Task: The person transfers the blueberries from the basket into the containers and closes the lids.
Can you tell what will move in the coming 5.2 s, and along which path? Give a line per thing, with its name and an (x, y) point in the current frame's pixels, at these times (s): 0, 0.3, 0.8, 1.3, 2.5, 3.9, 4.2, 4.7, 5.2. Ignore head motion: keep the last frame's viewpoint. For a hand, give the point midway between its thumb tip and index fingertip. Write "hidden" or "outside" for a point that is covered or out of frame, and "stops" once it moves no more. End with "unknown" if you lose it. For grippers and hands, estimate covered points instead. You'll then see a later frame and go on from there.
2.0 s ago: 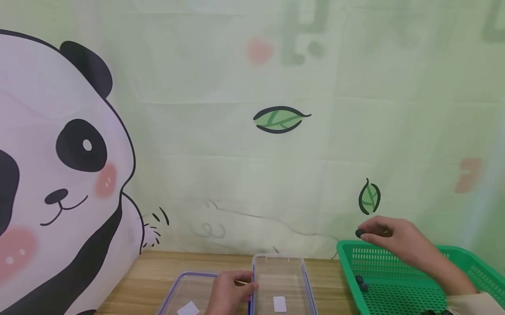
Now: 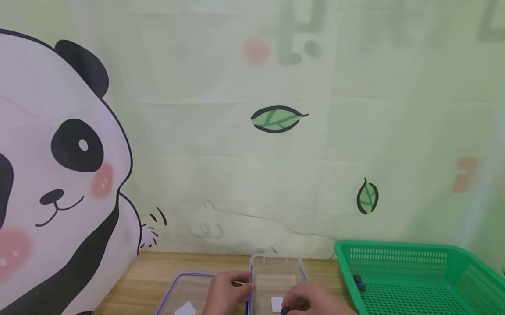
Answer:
blueberry: (285, 312) hidden hidden hidden (289, 274) stops
blueberry: (362, 287) (362, 287) (362, 287) (362, 287) (362, 287) (362, 287) (362, 285) (362, 284) (360, 247)
right hand: (281, 299) (279, 307) (280, 309) (279, 305) (334, 251) (350, 268) (349, 275) (351, 274) (347, 242)

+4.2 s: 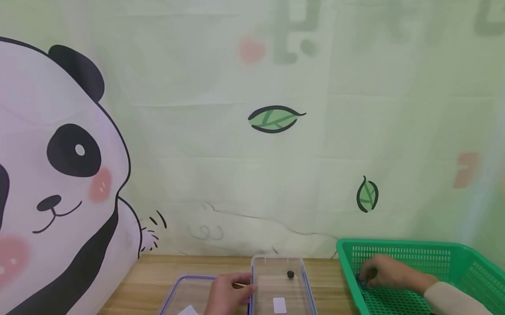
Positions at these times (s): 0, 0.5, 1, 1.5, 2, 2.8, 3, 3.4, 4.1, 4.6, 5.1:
blueberry: (364, 284) (363, 284) (360, 247) (346, 243) (329, 262) (298, 300) (288, 314) hidden hidden hidden hidden
right hand: (351, 274) (353, 274) (348, 242) (336, 235) (321, 253) (290, 286) (282, 299) (284, 306) (283, 306) (309, 275) (331, 260)

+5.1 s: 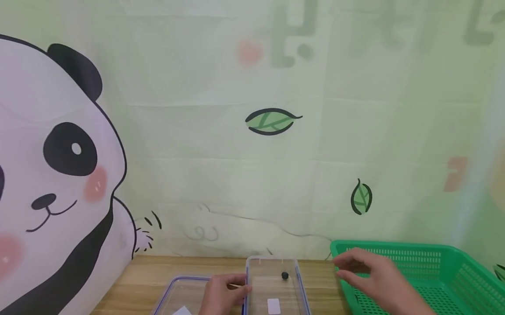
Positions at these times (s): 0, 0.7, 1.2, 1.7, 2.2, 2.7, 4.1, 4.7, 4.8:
blueberry: (353, 279) (353, 279) (353, 279) (353, 278) (356, 278) (350, 248) (302, 278) hidden hidden
right hand: (325, 261) (342, 251) (345, 263) (342, 269) (344, 270) (338, 243) (294, 270) (274, 309) (274, 309)

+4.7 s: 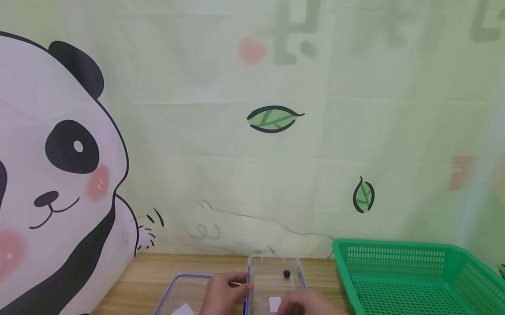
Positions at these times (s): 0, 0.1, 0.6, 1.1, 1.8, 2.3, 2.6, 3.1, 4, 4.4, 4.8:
right hand: (275, 307) (275, 307) (275, 309) (287, 286) (325, 258) (348, 249) (348, 254) (348, 268) (348, 282) stops

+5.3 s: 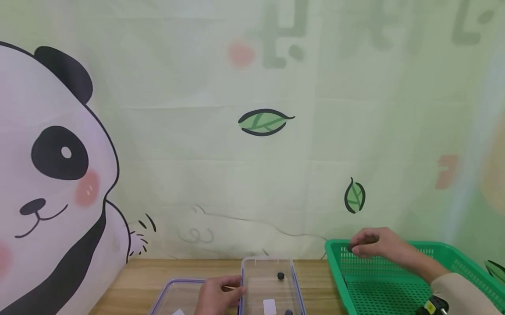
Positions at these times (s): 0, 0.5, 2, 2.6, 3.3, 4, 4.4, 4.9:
blueberry: (351, 248) (338, 233) (277, 314) hidden hidden hidden hidden hidden
right hand: (341, 241) (330, 226) (271, 304) (270, 309) (306, 263) (341, 244) (346, 249) (338, 264)

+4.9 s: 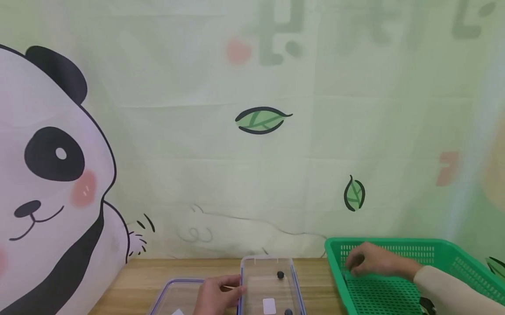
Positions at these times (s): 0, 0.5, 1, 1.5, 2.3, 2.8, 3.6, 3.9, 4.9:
blueberry: hidden hidden hidden (347, 263) (339, 229) (327, 247) (283, 289) (272, 312) hidden
right hand: (338, 263) (336, 270) (336, 274) (338, 255) (331, 223) (320, 239) (278, 279) (269, 301) (279, 293)

